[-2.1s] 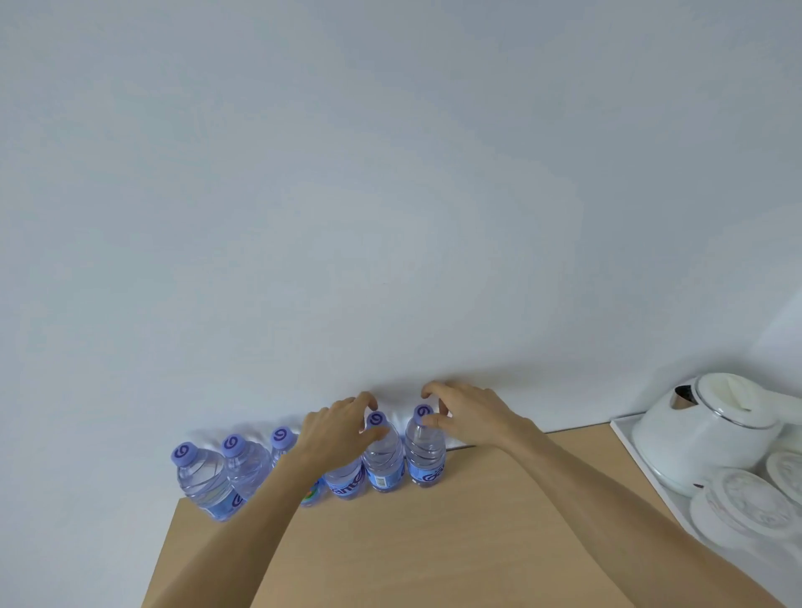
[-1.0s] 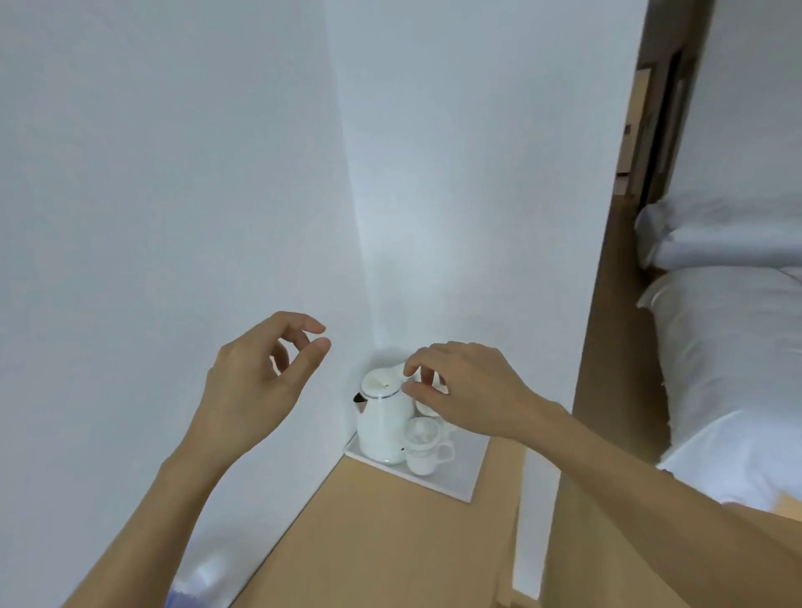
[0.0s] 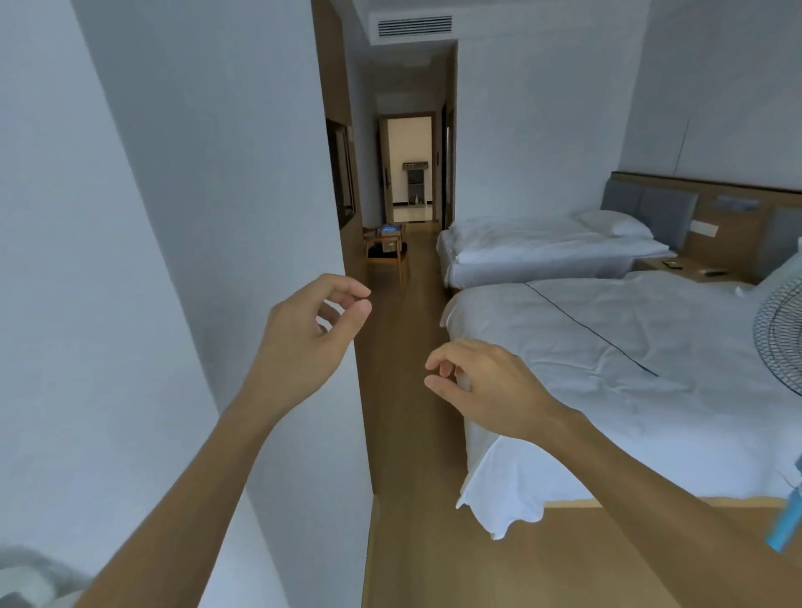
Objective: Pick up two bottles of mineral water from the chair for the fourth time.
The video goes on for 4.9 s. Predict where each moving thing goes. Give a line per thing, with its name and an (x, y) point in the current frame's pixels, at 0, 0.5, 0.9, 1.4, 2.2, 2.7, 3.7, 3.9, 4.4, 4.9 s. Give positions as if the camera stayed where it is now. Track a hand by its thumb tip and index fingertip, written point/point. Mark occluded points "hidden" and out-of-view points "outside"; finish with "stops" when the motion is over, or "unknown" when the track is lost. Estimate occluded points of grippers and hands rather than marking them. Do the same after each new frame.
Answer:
left hand: (366, 301)/(369, 295) (401, 214)/(404, 212) (413, 215)/(414, 211) (407, 204)/(407, 199) (395, 194)/(396, 191) (404, 182)/(404, 180) (396, 182)/(396, 181) stops
right hand: (427, 377)/(427, 368) (444, 273)/(445, 272) (443, 254)/(444, 254) (427, 233)/(425, 230) (413, 214)/(412, 213) (419, 199)/(419, 198) (410, 195)/(410, 195) (409, 194)/(410, 194) stops

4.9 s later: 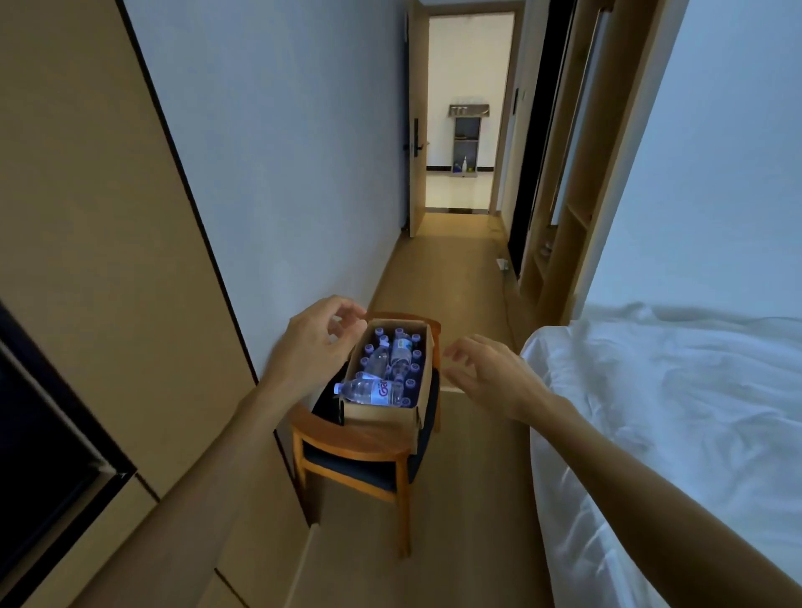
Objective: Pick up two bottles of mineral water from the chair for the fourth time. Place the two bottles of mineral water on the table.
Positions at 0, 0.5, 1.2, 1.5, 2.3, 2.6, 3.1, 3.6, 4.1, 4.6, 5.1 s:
clear water bottle with blue cap: (371, 391) (371, 391) (371, 391) (371, 391) (378, 384) (386, 376) (390, 367) (365, 349) (312, 342) (223, 431) hidden
clear water bottle with blue cap: (375, 364) (375, 364) (375, 364) (375, 364) (375, 363) (375, 368) (374, 376) (372, 362) (318, 353) (189, 380) outside
left hand: (362, 321)/(365, 314) (376, 281)/(377, 278) (338, 331)/(339, 332) (329, 361)/(327, 367) (351, 374)/(344, 396) (356, 374)/(357, 379) (368, 363)/(367, 369) (347, 344)/(350, 349) (286, 337)/(279, 348) (78, 413)/(47, 454) unknown
right hand: (441, 368)/(442, 357) (428, 310)/(426, 305) (376, 319)/(374, 319) (368, 332)/(370, 335) (377, 330)/(380, 334) (380, 335)/(382, 337) (382, 349)/(379, 349) (372, 343)/(372, 337) (310, 330)/(309, 326) (156, 322)/(156, 323) unknown

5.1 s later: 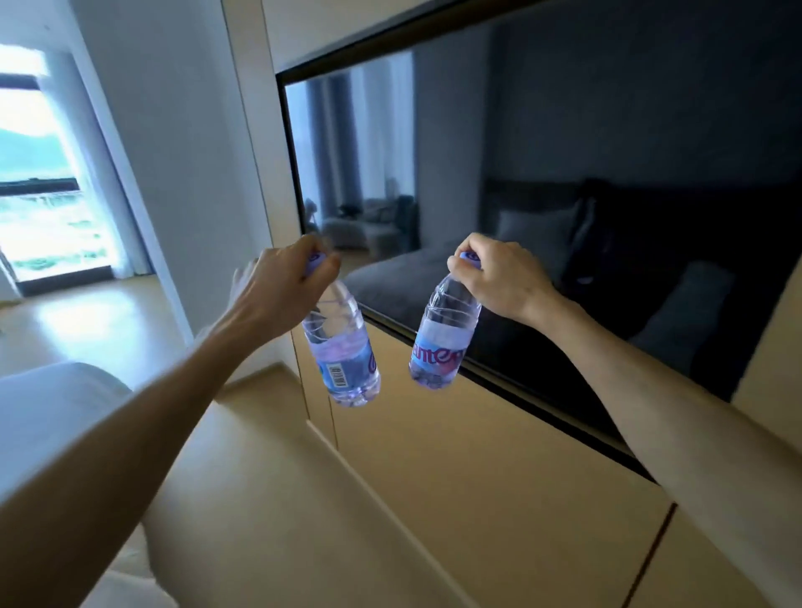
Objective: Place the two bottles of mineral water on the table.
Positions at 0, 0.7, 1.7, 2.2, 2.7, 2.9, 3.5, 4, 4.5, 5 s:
clear water bottle with blue cap: (340, 338) (195, 284) (65, 259) (66, 241) (44, 237) (37, 230) (39, 224) (34, 225) (28, 214) (43, 213)
clear water bottle with blue cap: (445, 327) (264, 276) (139, 259) (120, 242) (94, 239) (85, 232) (80, 227) (76, 229) (69, 221) (76, 219)
left hand: (333, 256)/(324, 266) (174, 222)/(164, 227) (49, 214)/(40, 219) (52, 207)/(44, 211) (32, 208)/(27, 212) (25, 204)/(21, 208) (29, 202)/(24, 206) (25, 204)/(21, 208) (23, 197)/(19, 200) (39, 199)/(35, 201)
right hand: (453, 260)/(460, 265) (251, 223)/(257, 227) (125, 219)/(131, 221) (106, 208)/(112, 211) (80, 210)/(86, 212) (75, 205)/(80, 206) (70, 204)/(75, 205) (66, 206)/(71, 208) (59, 202)/(64, 203) (67, 201)/(72, 203)

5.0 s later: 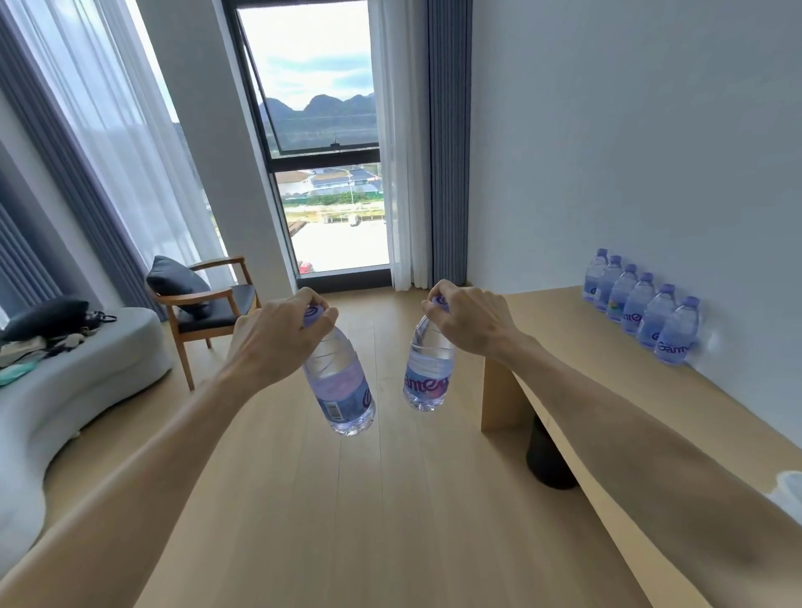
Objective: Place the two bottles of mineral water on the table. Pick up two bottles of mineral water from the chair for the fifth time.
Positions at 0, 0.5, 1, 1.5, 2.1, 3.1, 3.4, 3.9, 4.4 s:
clear water bottle with blue cap: (336, 376) (374, 286) (414, 229) (473, 214) (531, 225) (566, 243) stops
clear water bottle with blue cap: (430, 360) (437, 284) (455, 237) (508, 223) (556, 231) (575, 248) stops
left hand: (333, 307)/(319, 313) (374, 238)/(366, 245) (418, 202)/(413, 208) (481, 195)/(477, 201) (543, 222)/(541, 225) (584, 254)/(586, 255) (586, 255)/(589, 256) (583, 256)/(590, 254) (603, 221)/(606, 225)
right hand: (425, 300)/(435, 301) (437, 245)/(443, 249) (466, 216)/(471, 221) (521, 210)/(525, 215) (574, 232)/(576, 236) (590, 263)/(597, 262) (591, 262)/(600, 263) (588, 263)/(599, 262) (622, 232)/(634, 234)

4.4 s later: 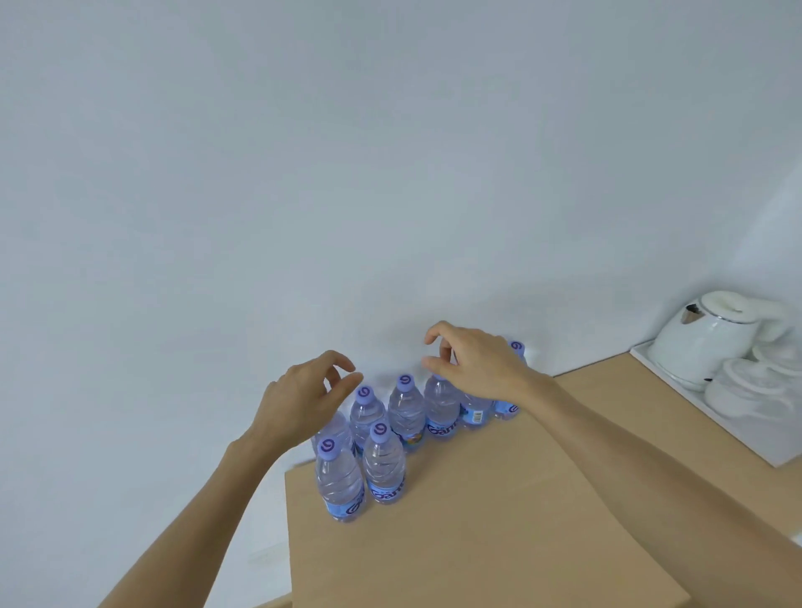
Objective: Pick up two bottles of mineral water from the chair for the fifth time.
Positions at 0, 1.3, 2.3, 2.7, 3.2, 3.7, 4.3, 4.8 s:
left hand: (357, 373)/(351, 372) outside outside outside outside outside outside outside
right hand: (425, 357)/(428, 343) outside outside outside outside outside outside outside

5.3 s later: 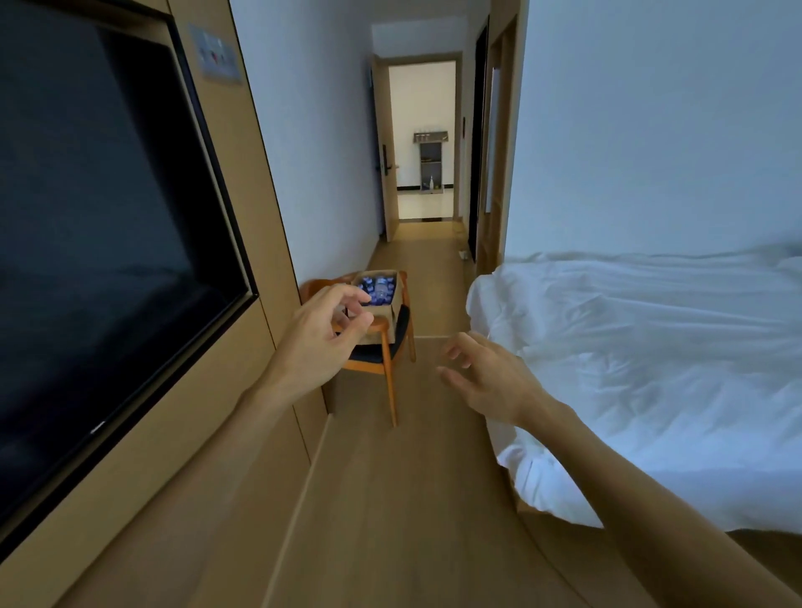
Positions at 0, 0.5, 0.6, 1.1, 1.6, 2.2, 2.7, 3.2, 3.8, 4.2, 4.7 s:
water bottle with colorful blue label: hidden (380, 290) (380, 290) (380, 290) (380, 290) (380, 290) (380, 290) (380, 290) (380, 291) (373, 279) (358, 247)
left hand: (367, 314)/(371, 301) (373, 250)/(373, 243) (372, 245)/(372, 238) (381, 213)/(380, 209) (387, 208)/(387, 205) (366, 221)/(366, 218) (356, 241)/(356, 239) (366, 269)/(366, 268) (371, 279)/(371, 278) (364, 271)/(362, 274) (346, 241)/(346, 246)
right hand: (437, 369)/(441, 353) (418, 284)/(419, 275) (413, 273)/(414, 265) (409, 239)/(409, 233) (411, 228)/(410, 227) (388, 235)/(385, 235) (373, 247)/(371, 249) (378, 268)/(372, 270) (386, 286)/(372, 288) (383, 274)/(369, 278) (366, 253)/(354, 254)

